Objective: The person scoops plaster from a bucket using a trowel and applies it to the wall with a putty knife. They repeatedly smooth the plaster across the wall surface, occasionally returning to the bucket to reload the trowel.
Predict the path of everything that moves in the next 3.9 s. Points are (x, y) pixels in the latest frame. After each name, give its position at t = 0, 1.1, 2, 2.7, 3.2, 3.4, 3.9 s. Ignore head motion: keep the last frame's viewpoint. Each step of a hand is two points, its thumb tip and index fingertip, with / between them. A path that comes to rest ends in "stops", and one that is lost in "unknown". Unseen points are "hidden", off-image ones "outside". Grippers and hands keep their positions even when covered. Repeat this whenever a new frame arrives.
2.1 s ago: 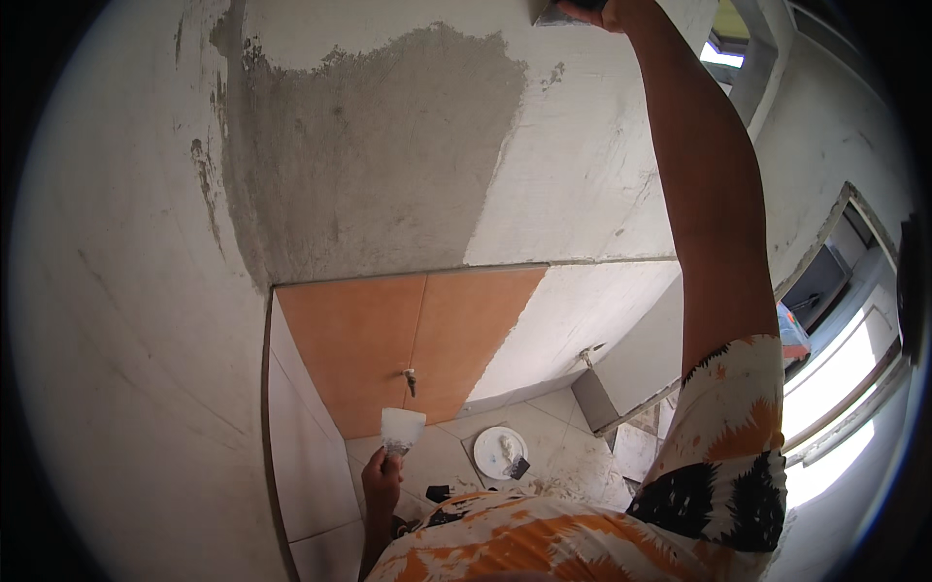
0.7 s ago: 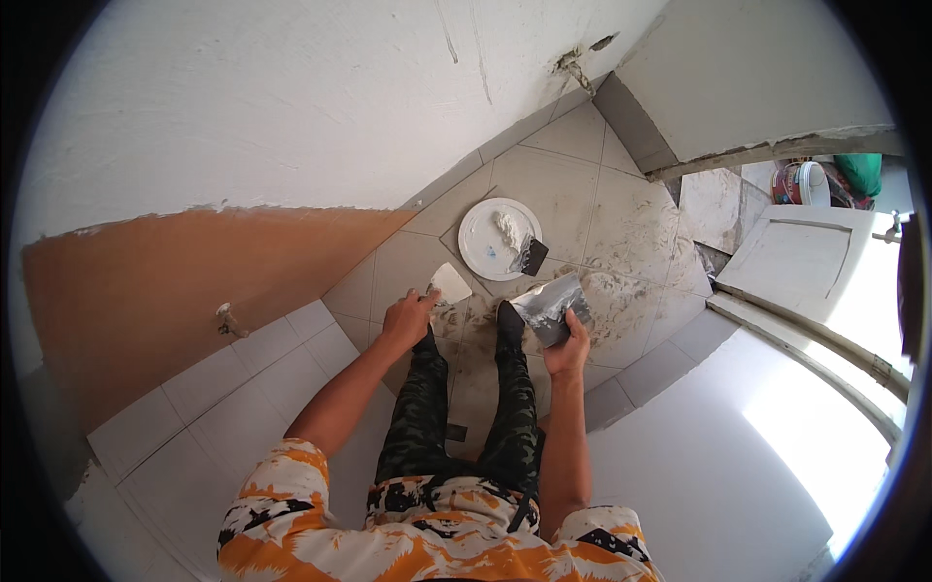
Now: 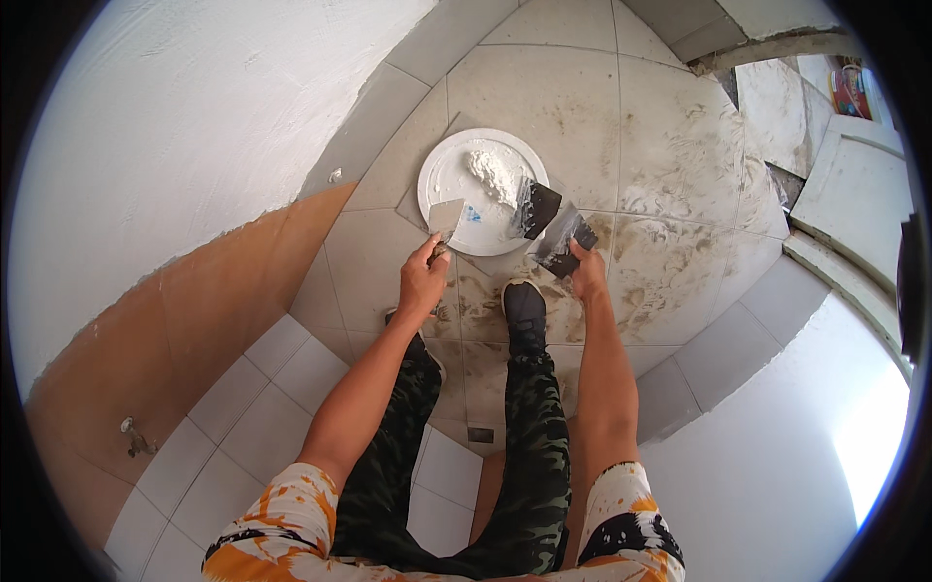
putty knife with handle: (443, 226) (432, 178) (453, 176) (431, 212) (272, 401) (97, 514) hidden
wide steel scraper with black grip: (562, 242) (427, 292) (452, 283) (522, 248) (349, 446) hidden hidden
round white bucket lid with plaster: (482, 191) (468, 191) (456, 193) stops
left hand: (446, 254)/(437, 235) (405, 191)/(424, 174) (434, 204)/(438, 181) (402, 241)/(409, 218) (257, 431)/(243, 414) (138, 556)/(137, 538) unknown
right hand: (568, 240)/(565, 234) (434, 294)/(436, 288) (462, 294)/(463, 279) (543, 238)/(535, 227) (407, 439)/(377, 379) unknown

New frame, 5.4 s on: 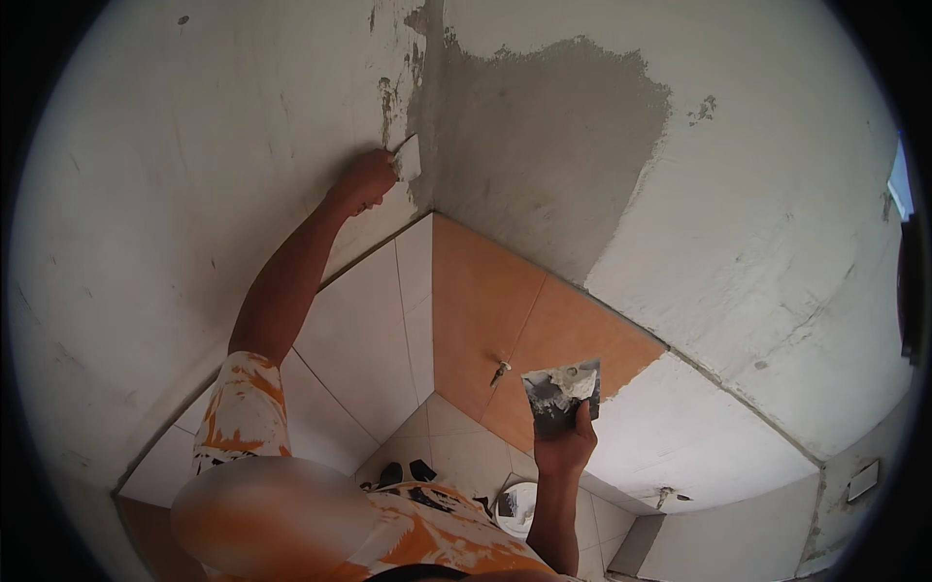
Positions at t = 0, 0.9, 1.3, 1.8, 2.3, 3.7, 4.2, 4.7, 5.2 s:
putty knife with handle: (403, 160) (509, 99) (489, 88) (483, 73) (407, 102) (457, 144) (512, 166) (522, 174) (476, 183)
wide steel scraper with black grip: (561, 397) (604, 428) (624, 437) (607, 441) (612, 433) (576, 420) (569, 423) (578, 427) (589, 436)
left hand: (393, 177)/(392, 181) (503, 109)/(484, 94) (481, 93)/(468, 79) (482, 72)/(473, 74) (423, 87)/(417, 95) (467, 177)/(462, 164) (540, 195)/(523, 176) (520, 186)/(500, 169) (498, 198)/(482, 190)
right hand: (589, 399)/(578, 379) (620, 436)/(614, 417) (640, 443)/(633, 431) (623, 449)/(618, 442) (626, 438)/(621, 430) (590, 422)/(585, 412) (580, 429)/(576, 419) (591, 431)/(585, 419) (599, 438)/(594, 430)

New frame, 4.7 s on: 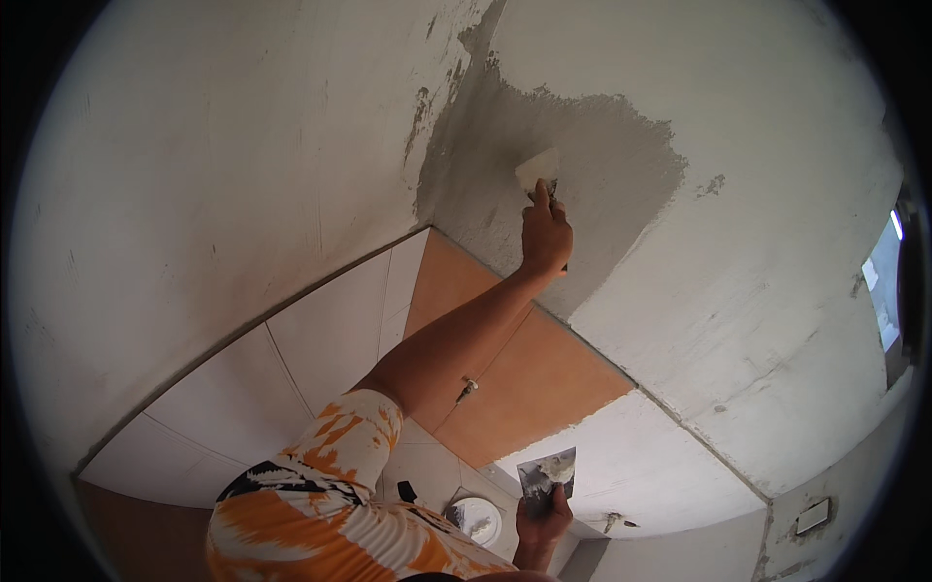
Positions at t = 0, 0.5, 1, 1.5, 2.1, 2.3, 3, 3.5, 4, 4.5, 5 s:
putty knife with handle: (540, 176) (476, 181) (471, 146) (455, 209) (329, 433) (318, 451) (293, 450) (313, 434) (323, 426) (335, 415) (321, 414)
wide steel scraper with black grip: (548, 479) (558, 489) (553, 490) (550, 487) (511, 334) (495, 164) (543, 154) (583, 207) (530, 211) (514, 138) (491, 163)
left hand: (536, 188)/(516, 166) (499, 202)/(480, 191) (499, 169)/(487, 163) (475, 227)/(457, 219) (335, 447)/(333, 435) (313, 469)/(310, 456) (300, 461)/(298, 448) (314, 447)/(315, 432) (326, 436)/(329, 423) (332, 431)/(335, 421) (320, 431)/(323, 423)
right hand: (562, 485)/(556, 470) (569, 492)/(565, 483) (568, 499)/(562, 488) (567, 492)/(560, 478) (526, 344)/(525, 322) (515, 183)/(499, 161) (559, 168)/(533, 142) (581, 229)/(578, 194) (529, 222)/(516, 195) (505, 155)/(499, 125) (490, 189)/(474, 170)

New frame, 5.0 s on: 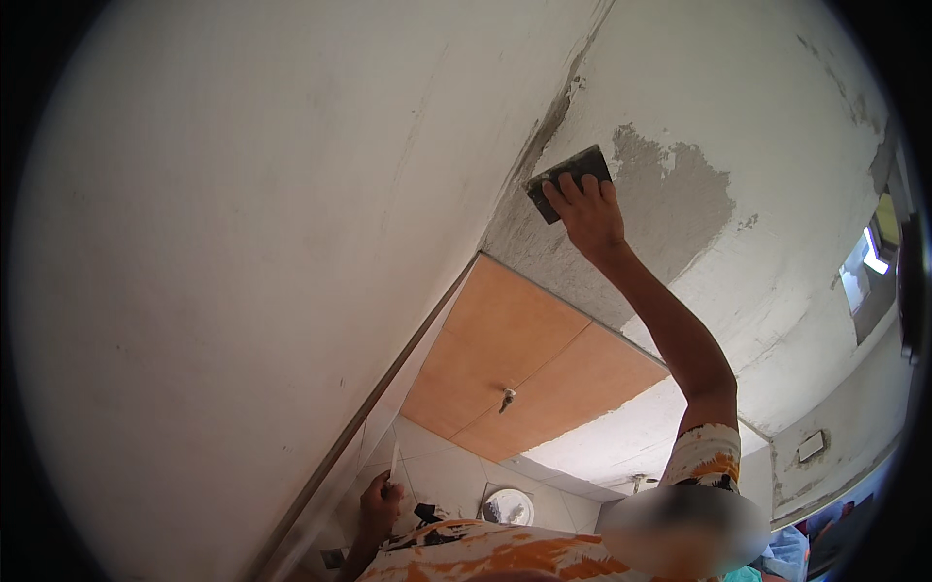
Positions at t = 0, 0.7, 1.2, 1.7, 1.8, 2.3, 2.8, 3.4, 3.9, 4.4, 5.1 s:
putty knife with handle: (392, 469) (415, 446) (409, 458) (430, 448) (434, 440) (405, 462) (403, 472) (409, 466) (428, 458) (421, 449) (417, 467)
wide steel scraper with black grip: (568, 182) (589, 125) (556, 165) (594, 163) (580, 133) (584, 220) (579, 241) (570, 157) (585, 112) (590, 121) (528, 234)
left hand: (400, 488)/(394, 476) (420, 472)/(413, 458) (414, 481)/(411, 471) (429, 471)/(430, 464) (434, 467)/(435, 458) (403, 485)/(407, 479) (403, 493)/(404, 486) (396, 486)/(399, 488) (412, 481)/(413, 487) (407, 473)/(409, 481) (405, 485)/(407, 491)
right hand: (566, 210)/(551, 190) (576, 134)/(580, 112) (559, 190)/(548, 173) (598, 171)/(579, 159) (591, 152)/(573, 141) (595, 236)/(574, 222) (581, 251)/(565, 237) (583, 179)/(560, 167) (600, 129)/(578, 117) (604, 136)/(581, 120) (520, 246)/(518, 217)

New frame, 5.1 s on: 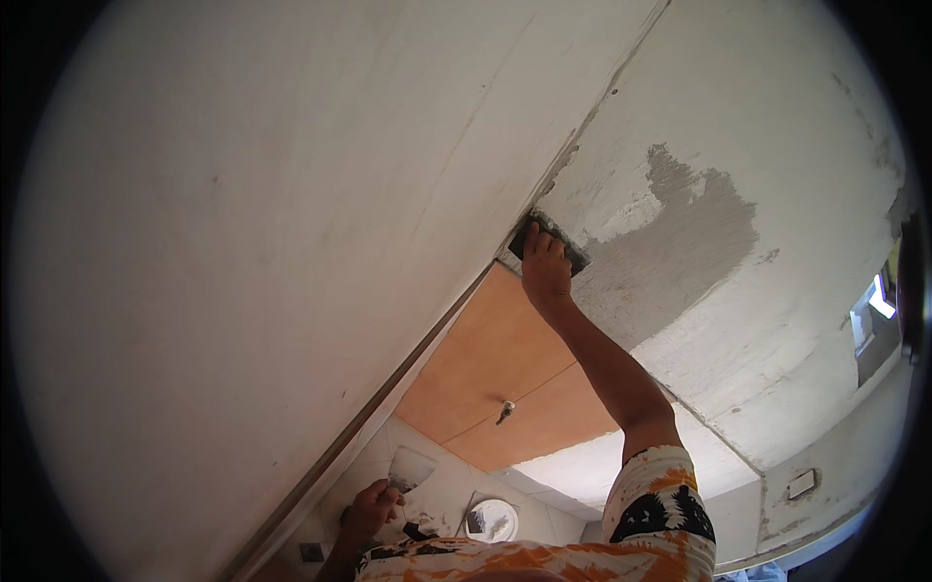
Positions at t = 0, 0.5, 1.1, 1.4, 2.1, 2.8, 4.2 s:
putty knife with handle: (408, 473) (504, 374) (525, 347) (526, 363) (425, 451) (364, 472) (386, 469)
wide steel scraper with black grip: (546, 243) (604, 331) (591, 398) (546, 412) (619, 108) (562, 197) (611, 147)
left hand: (394, 491)/(395, 496) (474, 397)/(480, 407) (501, 381)/(505, 371) (487, 386)/(509, 367) (411, 472)/(413, 454) (357, 494)/(351, 479) (376, 490)/(372, 478)
right hand: (536, 255)/(538, 224) (626, 341)/(613, 313) (590, 407)/(580, 389) (574, 408)/(553, 389) (632, 131)/(630, 106) (561, 224)/(565, 192) (593, 155)/(594, 124)

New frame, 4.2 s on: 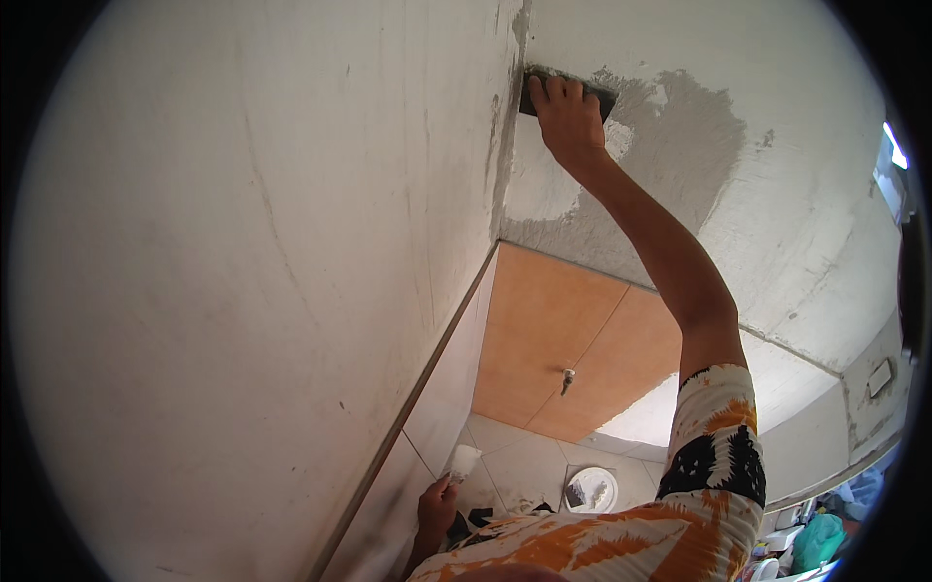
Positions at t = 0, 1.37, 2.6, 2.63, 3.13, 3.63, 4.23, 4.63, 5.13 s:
putty knife with handle: (460, 466) (533, 373) (539, 390) (538, 389) (514, 440) (485, 466) (478, 454) (477, 451) (466, 448)
wide steel scraper with black grip: (566, 95) (589, 380) (588, 374) (587, 374) (582, 272) (539, 243) (547, 189) (534, 242) (542, 212)
left hand: (454, 488)/(449, 477) (525, 411)/(528, 393) (516, 423)/(526, 396) (515, 421)/(526, 395) (494, 464)/(496, 444) (470, 490)/(470, 477) (464, 480)/(468, 473) (466, 477)/(469, 477) (458, 475)/(460, 479)
right hand: (553, 109)/(539, 79) (619, 362)/(599, 354) (610, 360)/(594, 359) (610, 361)/(594, 359) (600, 270)/(591, 265) (537, 238)/(540, 236) (552, 186)/(554, 186) (542, 233)/(539, 229) (545, 209)/(543, 209)

